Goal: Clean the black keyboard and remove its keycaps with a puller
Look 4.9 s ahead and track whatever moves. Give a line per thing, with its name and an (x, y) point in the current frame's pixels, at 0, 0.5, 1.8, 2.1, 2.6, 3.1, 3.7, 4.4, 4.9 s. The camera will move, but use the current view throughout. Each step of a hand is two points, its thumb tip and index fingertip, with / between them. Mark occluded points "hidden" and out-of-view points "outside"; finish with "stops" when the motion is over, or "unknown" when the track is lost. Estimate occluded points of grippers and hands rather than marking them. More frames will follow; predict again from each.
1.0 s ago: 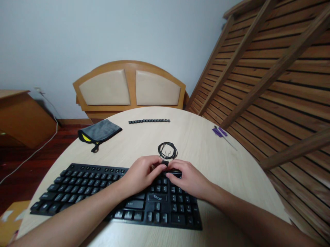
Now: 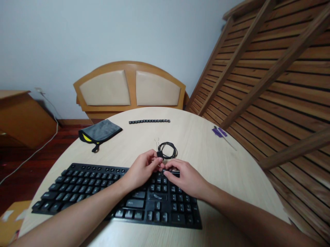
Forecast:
black wire keycap puller: (159, 154) (158, 157) (156, 156) (156, 156) (157, 157) (157, 157) (157, 157) (155, 155) (152, 152)
black keycap: hidden (169, 163) (179, 143) (180, 137) (176, 123) (171, 120) stops
left hand: (165, 158)/(158, 164) (166, 161)/(161, 164) (166, 158)/(160, 160) (167, 159)/(160, 161) (166, 159)/(159, 161) (165, 159)/(161, 162) (166, 159)/(160, 161) (166, 157)/(160, 160) (163, 152)/(160, 157)
right hand: (165, 173)/(163, 172) (166, 167)/(167, 164) (179, 146)/(176, 141) (180, 137)/(179, 137) (175, 122)/(176, 121) (172, 120)/(174, 119) unknown

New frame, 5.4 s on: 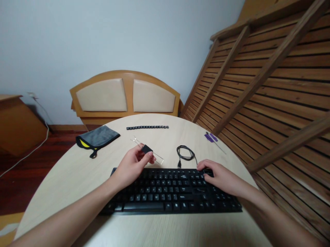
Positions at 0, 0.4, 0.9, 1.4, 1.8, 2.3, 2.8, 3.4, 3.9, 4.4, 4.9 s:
black keyboard: (170, 189) (179, 191) (183, 190) (196, 192) (197, 190) (193, 183) stops
black wire keycap puller: (147, 150) (150, 156) (151, 151) (162, 151) (147, 152) (149, 154) stops
left hand: (155, 152)/(152, 158) (151, 161)/(148, 166) (138, 172)/(139, 164) (144, 177)/(145, 169) (142, 176)/(144, 167) (144, 175)/(146, 166) (144, 175)/(147, 165) (144, 175)/(145, 168) (145, 174)/(145, 169) stops
right hand: (206, 176)/(199, 172) (182, 159)/(180, 156) (145, 152)/(142, 155) (156, 152)/(155, 153) (139, 153)/(142, 157) (142, 155)/(143, 162) (142, 155)/(145, 164) (140, 160)/(140, 165) (140, 159)/(141, 166) (141, 158)/(142, 167) (141, 156)/(144, 168)

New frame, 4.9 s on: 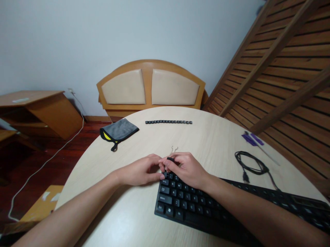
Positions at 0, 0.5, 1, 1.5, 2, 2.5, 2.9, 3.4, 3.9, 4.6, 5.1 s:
black wire keycap puller: (170, 160) (171, 156) (170, 157) (167, 167) (169, 161) (172, 154) (176, 148) (178, 147) (177, 147) stops
black keycap: hidden hidden hidden hidden hidden (166, 172) (167, 164) (168, 160) (169, 162) (161, 144) (147, 125)
left hand: (165, 177)/(164, 175) (165, 178)/(164, 175) (164, 179)/(165, 175) (164, 178)/(164, 175) (163, 177)/(165, 174) (164, 176)/(163, 173) (166, 167)/(167, 166) (165, 161)/(165, 158) (166, 164)/(172, 160) (157, 146)/(159, 143) (146, 126)/(147, 125)
right hand: (163, 160)/(166, 173) (164, 158)/(164, 170) (163, 159)/(162, 170) (161, 169)/(164, 175) (162, 165)/(163, 171) (164, 157)/(165, 169) (168, 150)/(164, 157) stops

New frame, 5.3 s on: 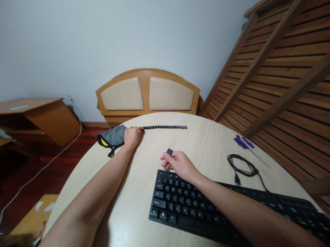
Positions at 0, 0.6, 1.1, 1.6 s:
black wire keycap puller: (170, 152) (169, 152) (170, 152) (169, 159)
left hand: (142, 132)/(143, 130) (141, 131)/(142, 129) (142, 131)/(143, 128) (159, 157)/(159, 156)
right hand: (161, 152)/(160, 161) (162, 154)/(160, 162) (162, 152)/(160, 161) (161, 159)/(162, 167)

